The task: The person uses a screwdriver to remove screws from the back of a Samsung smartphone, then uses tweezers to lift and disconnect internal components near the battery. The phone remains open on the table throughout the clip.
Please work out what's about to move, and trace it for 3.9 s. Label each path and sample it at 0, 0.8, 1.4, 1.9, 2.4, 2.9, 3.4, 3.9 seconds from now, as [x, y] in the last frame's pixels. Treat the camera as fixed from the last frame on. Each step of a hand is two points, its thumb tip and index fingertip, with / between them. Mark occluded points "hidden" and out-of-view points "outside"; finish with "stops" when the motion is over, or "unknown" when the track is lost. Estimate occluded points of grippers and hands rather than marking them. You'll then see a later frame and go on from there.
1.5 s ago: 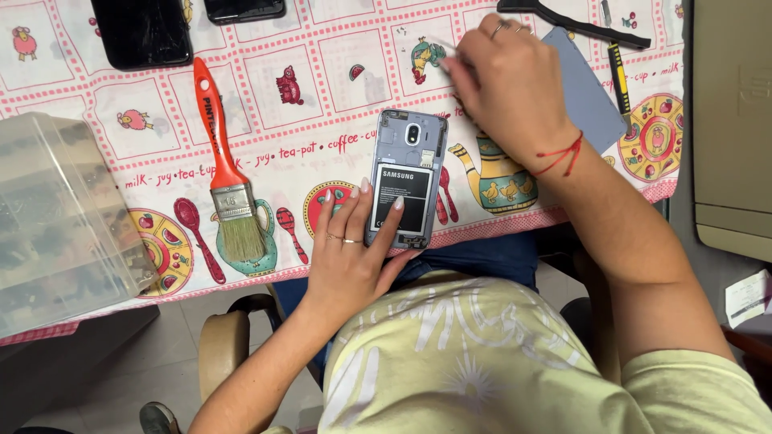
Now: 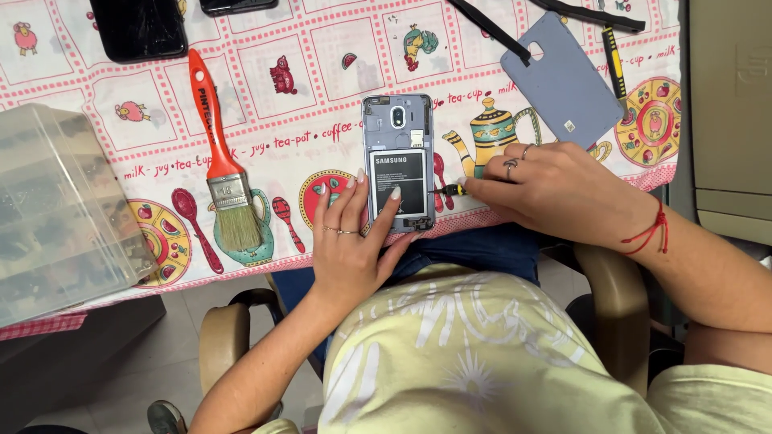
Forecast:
open Samsung smartphone: [399, 163] [398, 161] [399, 161] [399, 162] [396, 164] [394, 168] [393, 172] [383, 162]
black and yellow screwdriver: [457, 189] [454, 192] [454, 191] [452, 191] [440, 193] hidden hidden hidden
left hand: [415, 232]/[399, 196] [415, 231]/[399, 195] [416, 231]/[400, 195] [415, 231]/[399, 196] [414, 231]/[398, 196] [415, 234]/[399, 199] [414, 235]/[398, 199] [403, 221]/[385, 187]
right hand: [484, 189]/[483, 188] [482, 191]/[484, 192] [482, 189]/[488, 193] [478, 190]/[489, 196] [475, 178]/[479, 182] [465, 169]/[444, 172] [465, 201]/[449, 199] [396, 210]/[416, 186]

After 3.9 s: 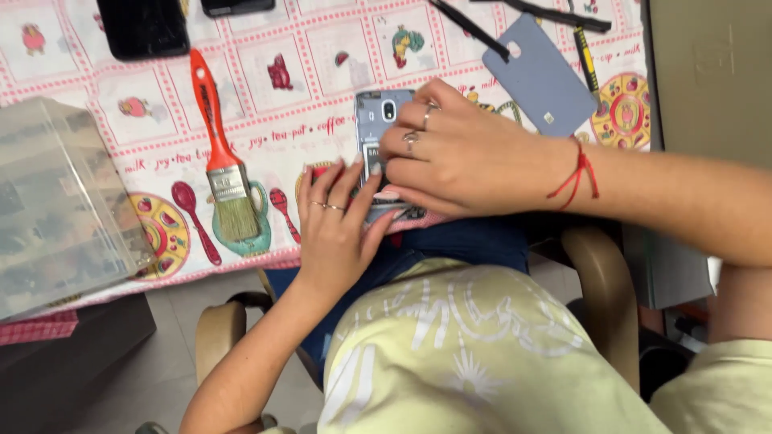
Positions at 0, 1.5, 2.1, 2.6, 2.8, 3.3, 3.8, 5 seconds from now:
open Samsung smartphone: [376, 142] [403, 119] [403, 119] [403, 119] [403, 119] [403, 119] [403, 119] [396, 155]
black and yellow screwdriver: hidden [467, 171] [463, 164] [462, 161] [464, 162] [466, 159] [465, 159] [446, 176]
left hand: [395, 210]/[378, 176] [446, 190]/[467, 157] [449, 184]/[467, 158] [450, 182]/[467, 156] [463, 182]/[453, 168] [466, 178]/[453, 164] [464, 181]/[456, 160] [432, 225]/[375, 172]
right hand: [389, 190]/[407, 169] [473, 181]/[466, 158] [472, 168]/[476, 147] [471, 164]/[478, 143] [473, 167]/[480, 149] [476, 163]/[482, 142] [479, 160]/[479, 144] [442, 186]/[492, 171]

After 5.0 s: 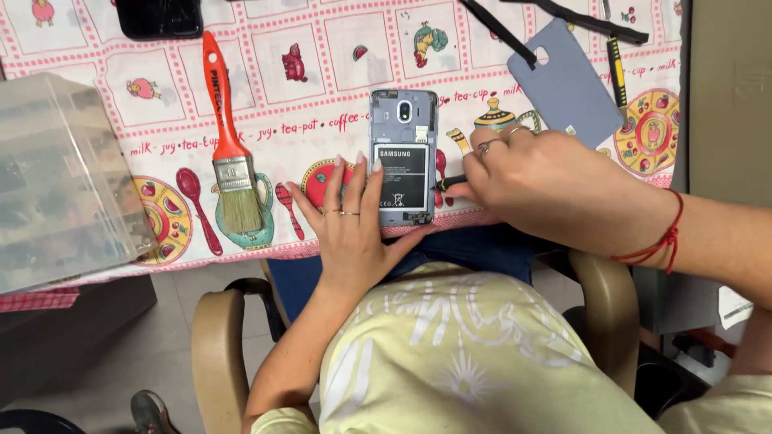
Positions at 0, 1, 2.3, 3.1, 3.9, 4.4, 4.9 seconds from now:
open Samsung smartphone: [403, 158] [393, 139] [394, 136] [396, 130] stops
black and yellow screwdriver: [454, 182] [431, 173] [493, 125] [513, 121] stops
black tweezers: [498, 29] [498, 29] [498, 29] [453, 169] [446, 173] stops
left hand: [435, 227]/[379, 169] [420, 208]/[382, 154] [424, 206]/[382, 152] stops
right hand: [449, 190]/[503, 178] [480, 158]/[473, 168] [491, 134]/[521, 124] [459, 177]/[452, 159] [460, 170]/[458, 168] [457, 175]/[458, 174] [451, 176]/[458, 170]

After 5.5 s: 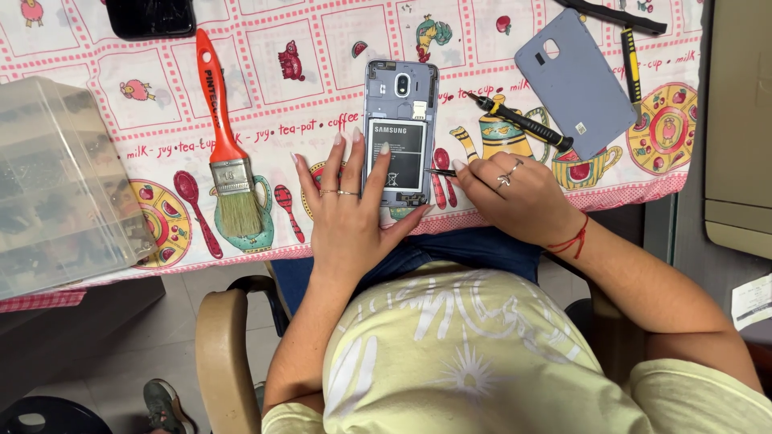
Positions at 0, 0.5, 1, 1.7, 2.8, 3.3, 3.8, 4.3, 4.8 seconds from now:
right hand: [461, 173]/[472, 178] [459, 172]/[475, 186] [460, 176]/[466, 170] [454, 180]/[472, 183] [457, 178]/[467, 185] [461, 167]/[480, 192] [464, 180]/[464, 169] [453, 180]/[463, 174] [453, 183]/[467, 183]

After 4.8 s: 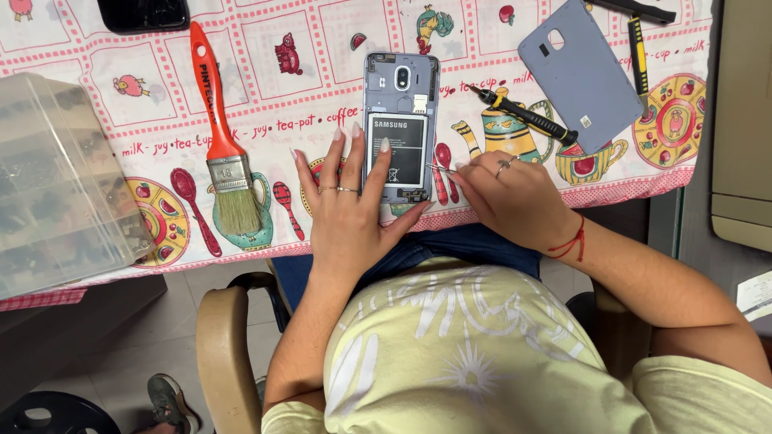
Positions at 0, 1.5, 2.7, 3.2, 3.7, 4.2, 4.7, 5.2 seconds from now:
left hand: [429, 204]/[391, 150] [429, 203]/[389, 148] [428, 204]/[391, 149] [430, 203]/[390, 149] [425, 205]/[389, 149] [420, 196]/[375, 146] [423, 197]/[379, 155] [422, 197]/[380, 160]
right hand: [454, 179]/[469, 178] [460, 177]/[473, 178] [465, 172]/[474, 180] [448, 189]/[476, 197] [467, 170]/[466, 158] [448, 178]/[458, 166] [443, 180]/[458, 168] [443, 179]/[467, 178]

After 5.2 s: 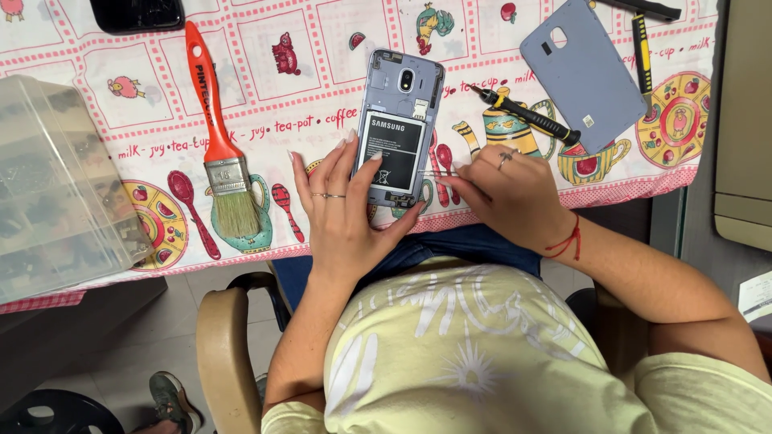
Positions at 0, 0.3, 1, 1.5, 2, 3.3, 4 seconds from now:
black tweezers: [449, 176] [444, 178] [443, 172] [443, 174] [444, 174] [446, 171] [453, 25]
right hand: [443, 181]/[468, 179] [443, 186]/[473, 190] [445, 181]/[481, 175] [443, 183]/[476, 183] [441, 183]/[476, 183] [445, 178]/[478, 181] [446, 29]/[476, 35]

